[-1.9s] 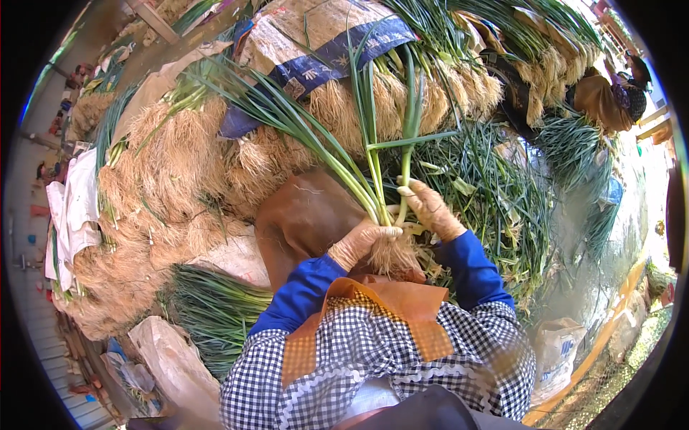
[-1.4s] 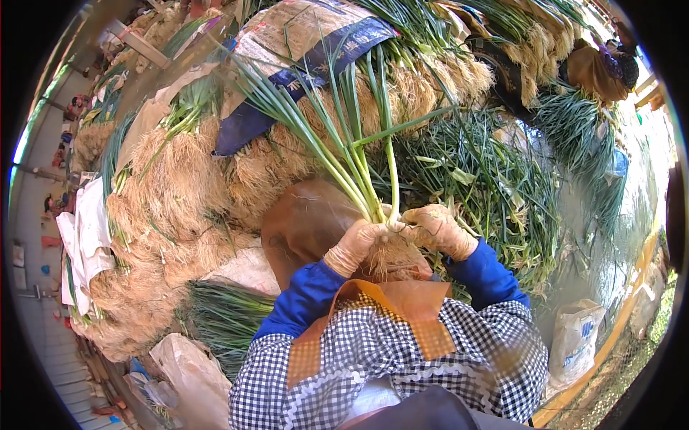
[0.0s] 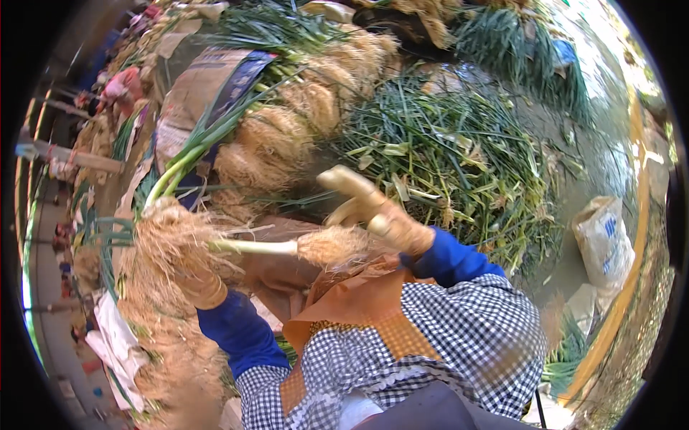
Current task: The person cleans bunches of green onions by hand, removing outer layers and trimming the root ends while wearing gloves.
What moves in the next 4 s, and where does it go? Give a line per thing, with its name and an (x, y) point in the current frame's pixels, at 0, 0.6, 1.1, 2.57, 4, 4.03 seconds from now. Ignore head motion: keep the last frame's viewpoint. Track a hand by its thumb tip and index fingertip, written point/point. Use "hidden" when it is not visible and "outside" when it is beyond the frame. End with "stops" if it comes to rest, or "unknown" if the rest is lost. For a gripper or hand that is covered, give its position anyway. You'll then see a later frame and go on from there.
large bunch of green onions: (172, 181) (129, 212) (27, 258) (274, 202) stops
left hand: (175, 224)/(179, 214) (124, 257)/(124, 244) (33, 243)/(32, 226) (348, 203)/(341, 198) (343, 213)/(345, 198) (341, 214)/(344, 198)
right hand: (368, 219)/(341, 181) (319, 144)/(319, 137) (286, 81)/(297, 72) (389, 170)/(405, 158) (356, 151)/(356, 144) (335, 146)/(333, 138)

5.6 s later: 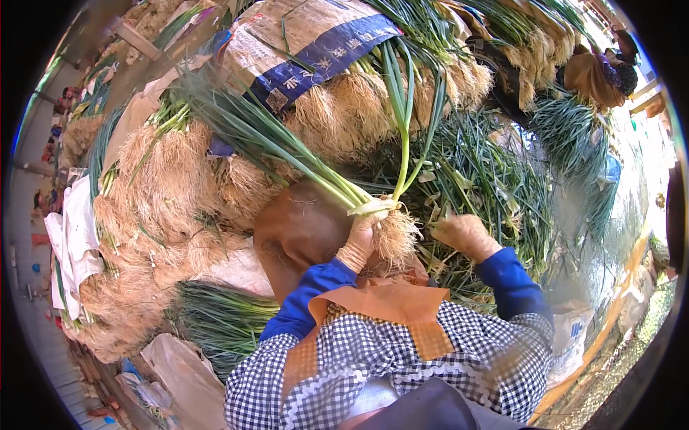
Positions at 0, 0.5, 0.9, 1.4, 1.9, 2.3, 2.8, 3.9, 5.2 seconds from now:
large bunch of green onions: (325, 174) (331, 179) (334, 179) (333, 180) (338, 176) (345, 176) (127, 116) (324, 173) (334, 180)
left hand: (384, 213)/(390, 199) (384, 215)/(386, 203) (387, 214)/(384, 200) (387, 210)/(386, 202) (393, 220)/(400, 206) (403, 225)/(410, 214) (116, 265)/(114, 145) (396, 212)/(397, 203) (387, 221)/(391, 200)
right hand: (438, 242)/(439, 227) (413, 265)/(405, 268) (407, 205)/(415, 206) (394, 243)/(398, 242) (400, 197)/(395, 186) (417, 179)/(416, 178) (413, 83)/(428, 89) (416, 155)/(423, 168) (456, 209)/(464, 205)

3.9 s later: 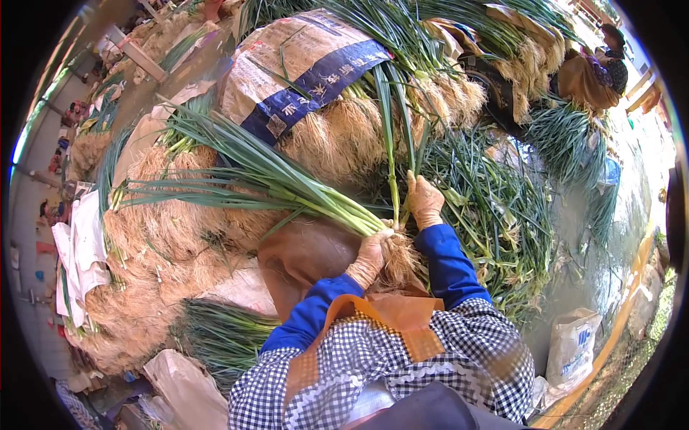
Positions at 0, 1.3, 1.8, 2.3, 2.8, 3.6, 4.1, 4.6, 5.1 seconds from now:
left hand: (391, 232)/(392, 224) (381, 241)/(385, 221) (372, 238)/(379, 222) (365, 236)/(380, 217) (365, 239)/(380, 222) (372, 237)/(379, 222) (371, 235)/(378, 218) (370, 240)/(375, 226) (380, 242)/(384, 226)
right hand: (408, 176)/(416, 188) (449, 226)/(458, 220) (399, 215)/(401, 225) (395, 164)/(377, 175) (420, 239)/(430, 242) (415, 223)/(418, 206) (413, 274)/(421, 270) (383, 210)/(379, 213) (416, 219)/(418, 211)

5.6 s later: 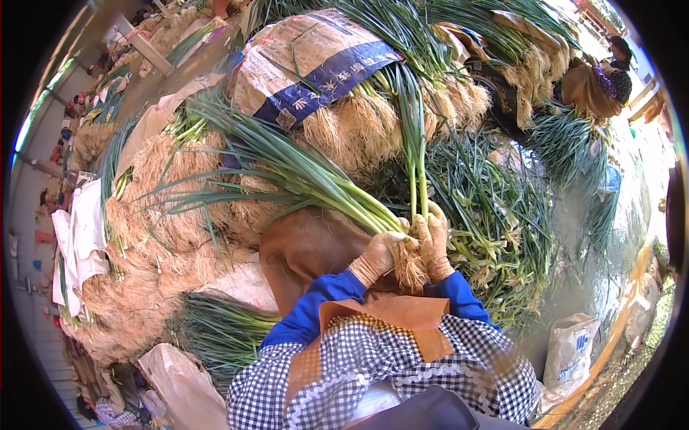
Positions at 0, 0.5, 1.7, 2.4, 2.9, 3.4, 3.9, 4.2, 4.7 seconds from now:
large bunch of green onions: (350, 199) (345, 196) (352, 206) (352, 214) (349, 212) (348, 210) (342, 205) stops
left hand: (401, 234)/(405, 222) (389, 234)/(407, 219) (400, 243)/(413, 238) (396, 258)/(408, 247) (384, 251)/(400, 236) (377, 242)/(392, 232) (370, 242)/(385, 231) (374, 241)/(386, 230) (367, 242)/(382, 231)
right hand: (419, 216)/(418, 213) (412, 213)/(405, 208) (411, 190)/(422, 191) (425, 181)/(411, 181) (445, 256)/(455, 253) (423, 280)/(426, 281) (395, 228)/(389, 228) (414, 289)/(423, 293) (405, 194)/(391, 191)

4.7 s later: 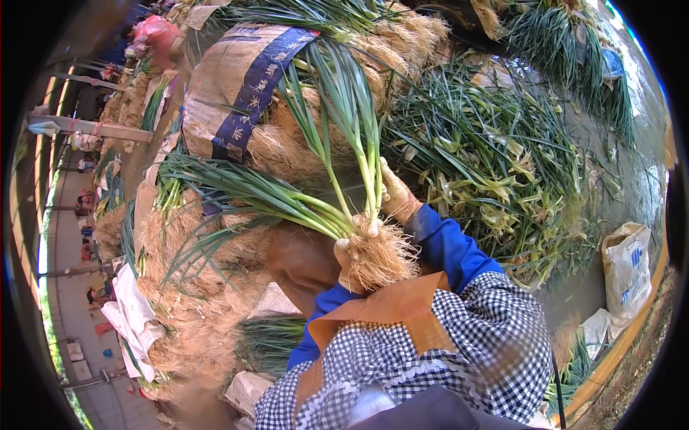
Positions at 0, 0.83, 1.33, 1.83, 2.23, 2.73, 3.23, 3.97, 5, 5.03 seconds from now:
large bunch of green onions: (321, 209) (322, 213) (336, 205) (328, 212) (276, 331) (302, 406) (327, 356) (309, 359) hidden hidden
left hand: (346, 241)/(361, 222) (348, 240)/(362, 216) (373, 231)/(385, 220) (363, 249)/(377, 222) (299, 404)/(300, 389) (334, 417)/(327, 405) (338, 343)/(341, 330) (341, 339)/(326, 343) (311, 208)/(308, 193) (318, 200)/(312, 182)
right hand: (380, 169)/(366, 172) (386, 222)/(388, 224) (409, 169)/(404, 171) (372, 198)/(363, 210) (289, 317)/(279, 318) (233, 402)/(241, 392) (270, 313)/(270, 305) (280, 306)/(278, 303) (331, 90)/(341, 85) (333, 99)/(345, 98)

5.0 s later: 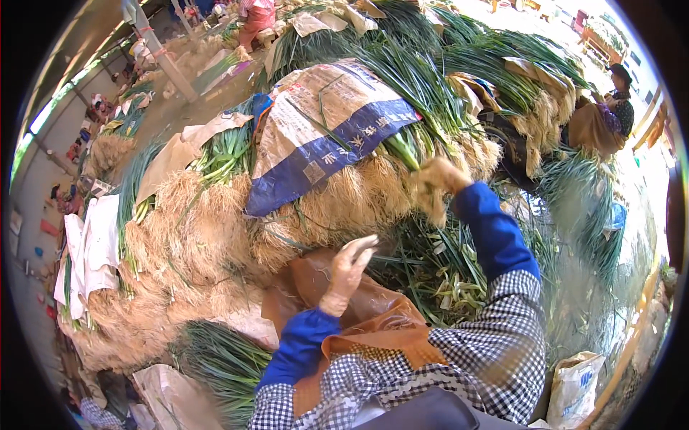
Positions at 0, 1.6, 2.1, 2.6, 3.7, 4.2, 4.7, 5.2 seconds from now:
small bunch of green onions: (407, 153) (416, 208) (415, 213) (403, 214) (399, 216) (407, 220) (399, 220) (410, 214)
woven sack with blue stripe: (325, 127) (528, 104) (572, 248) (543, 261) stops
left hand: (371, 251)/(373, 234) (400, 262)/(410, 258) (413, 263)/(416, 253) (399, 265)/(403, 257) (394, 263)/(395, 250) (402, 270)/(395, 254) stops
right hand: (413, 177)/(418, 181) (514, 149)/(513, 143) (562, 311)/(569, 310) (415, 215)/(408, 223) (411, 257)/(419, 250) (426, 270)/(443, 266) (409, 299)/(416, 305) (388, 265)/(401, 252)

